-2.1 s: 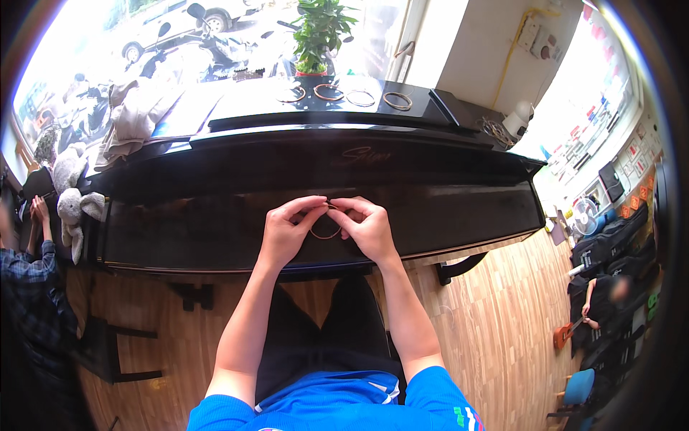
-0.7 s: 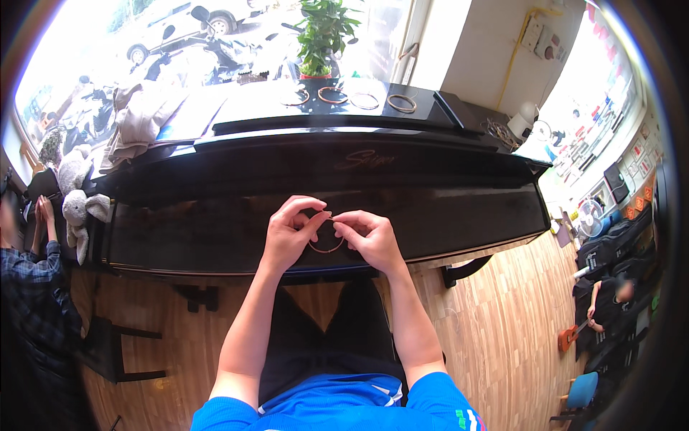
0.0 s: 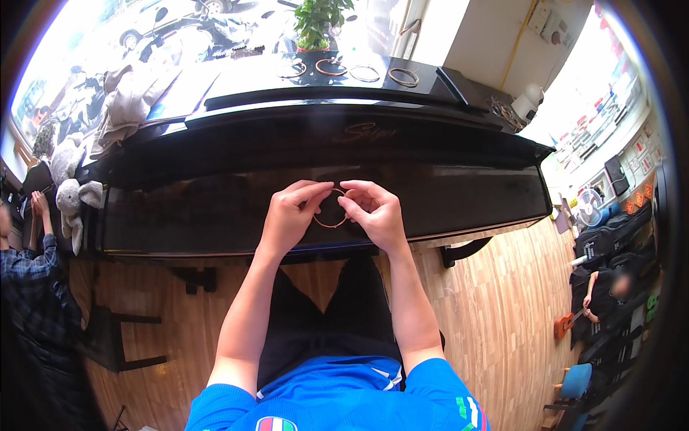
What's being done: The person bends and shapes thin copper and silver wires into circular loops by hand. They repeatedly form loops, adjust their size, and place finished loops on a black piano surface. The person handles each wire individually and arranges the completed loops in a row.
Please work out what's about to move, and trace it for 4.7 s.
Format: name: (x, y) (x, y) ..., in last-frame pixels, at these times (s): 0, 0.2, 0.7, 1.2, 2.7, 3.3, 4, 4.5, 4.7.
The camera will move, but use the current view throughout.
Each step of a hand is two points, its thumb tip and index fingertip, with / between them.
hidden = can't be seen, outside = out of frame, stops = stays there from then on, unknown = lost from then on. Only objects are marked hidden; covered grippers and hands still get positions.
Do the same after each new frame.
coiled copper wire loop: (331, 208) (330, 207) (328, 209) (342, 191) (325, 201) (324, 200) (334, 201) (338, 208) (340, 210)
right hand: (342, 201)/(342, 185) (343, 198)/(343, 183) (343, 199)/(339, 190) (359, 182)/(356, 179) (342, 200)/(339, 194) (340, 202)/(338, 199) (348, 192)/(346, 198) stops

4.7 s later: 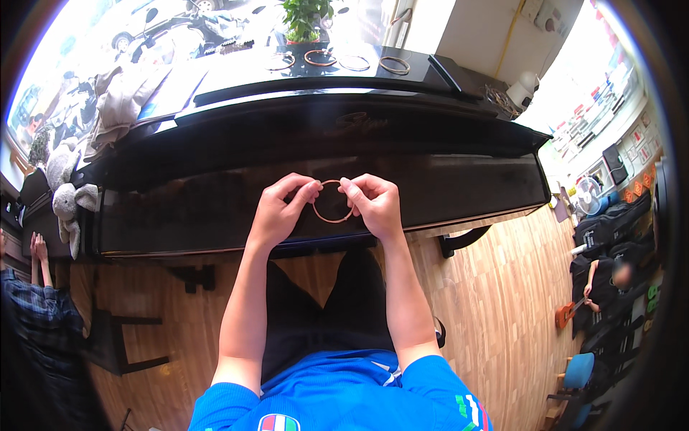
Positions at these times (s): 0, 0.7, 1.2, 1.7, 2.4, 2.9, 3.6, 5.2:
coiled copper wire loop: (333, 201) (246, 94) (229, 75) hidden hidden hidden hidden hidden
left hand: (315, 184)/(319, 186) (249, 103)/(253, 100) (245, 73)/(237, 69) (333, 168)/(318, 180) (315, 149)/(308, 162) (310, 141)/(301, 153) (309, 138)/(298, 142) unknown
right hand: (345, 183)/(342, 190) (362, 169)/(350, 171) (360, 168)/(350, 173) (358, 169)/(349, 175) (320, 145)/(334, 154) (320, 149)/(326, 155) (315, 144)/(319, 148) unknown

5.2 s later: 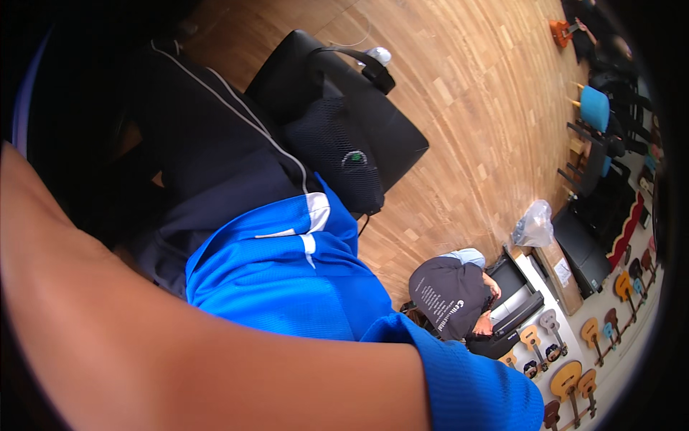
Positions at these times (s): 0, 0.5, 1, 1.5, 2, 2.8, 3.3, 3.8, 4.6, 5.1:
thin silver-white wire: hidden (367, 31) (367, 31) (367, 31) (360, 38) outside (224, 43) (128, 68) (97, 87) (74, 133)

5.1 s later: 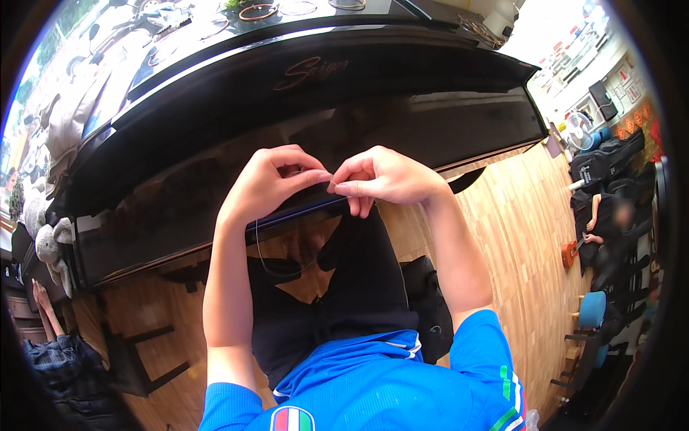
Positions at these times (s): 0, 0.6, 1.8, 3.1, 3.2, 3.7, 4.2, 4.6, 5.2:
thin silver-white wire: (291, 199) (306, 171) (330, 154) (348, 127) (353, 114) (334, 133) (338, 137) (334, 140) (328, 154)
left hand: (320, 173)/(319, 169) (315, 154)/(318, 148) (317, 161)/(315, 155) (304, 149)/(309, 144) (305, 148)/(309, 142) (309, 157)/(310, 148) (312, 155)/(313, 147) (306, 153)/(302, 132) (306, 152)/(312, 145)
right hand: (342, 192)/(340, 200) (345, 126)/(332, 117) (342, 148)/(330, 148) (377, 116)/(357, 129) (391, 101)/(366, 106) (318, 152)/(306, 144) (330, 156)/(330, 154) (332, 163)/(321, 163) (327, 136)/(321, 149)

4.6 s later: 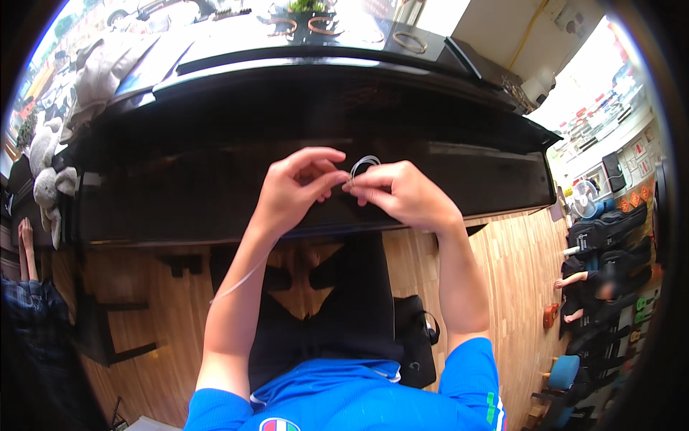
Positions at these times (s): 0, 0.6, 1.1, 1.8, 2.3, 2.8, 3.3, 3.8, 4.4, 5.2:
thin silver-white wire: (364, 169) (358, 179) (369, 160) (381, 144) (370, 163) (361, 184) (352, 175) (336, 166) stops
left hand: (341, 177)/(342, 156) (341, 176)/(347, 171) (338, 172)/(343, 161) (341, 179)/(346, 170) (343, 184)/(345, 175) (344, 181)/(352, 169) (338, 172)/(347, 170) (329, 158)/(342, 166) (320, 151)/(332, 166) (327, 157)/(336, 169)
right hand: (363, 193)/(352, 190) (366, 167)/(356, 178) (397, 155)/(374, 159) (391, 166)/(378, 160) (367, 184)/(361, 174) (373, 185)/(364, 193) (369, 162)/(354, 174) (357, 155)/(341, 161) (371, 151)/(343, 162) (347, 175)/(342, 169)

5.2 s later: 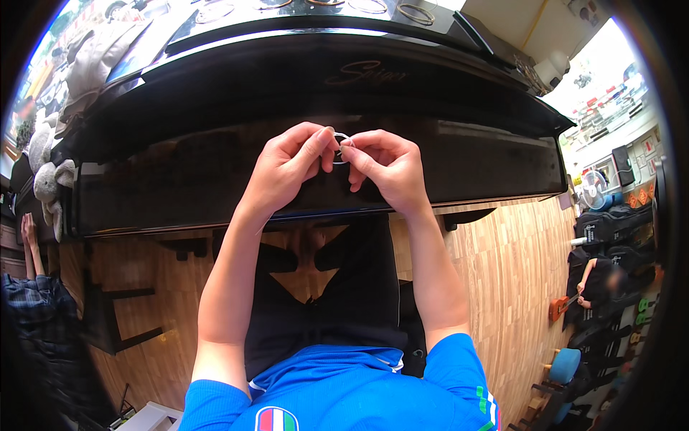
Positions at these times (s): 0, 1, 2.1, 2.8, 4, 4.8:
thin silver-white wire: (338, 149) (332, 147) (332, 148) (369, 130) (340, 148) (344, 145)
left hand: (326, 133)/(336, 145) (322, 130)/(334, 139) (325, 132)/(335, 133) (334, 141)/(344, 141) (327, 137)/(336, 140) (338, 160)/(327, 118)
right hand: (349, 152)/(343, 145) (358, 164)/(341, 144) (354, 160)/(346, 156) (395, 125)/(379, 129) (358, 150)/(351, 150) (361, 151)/(356, 154)

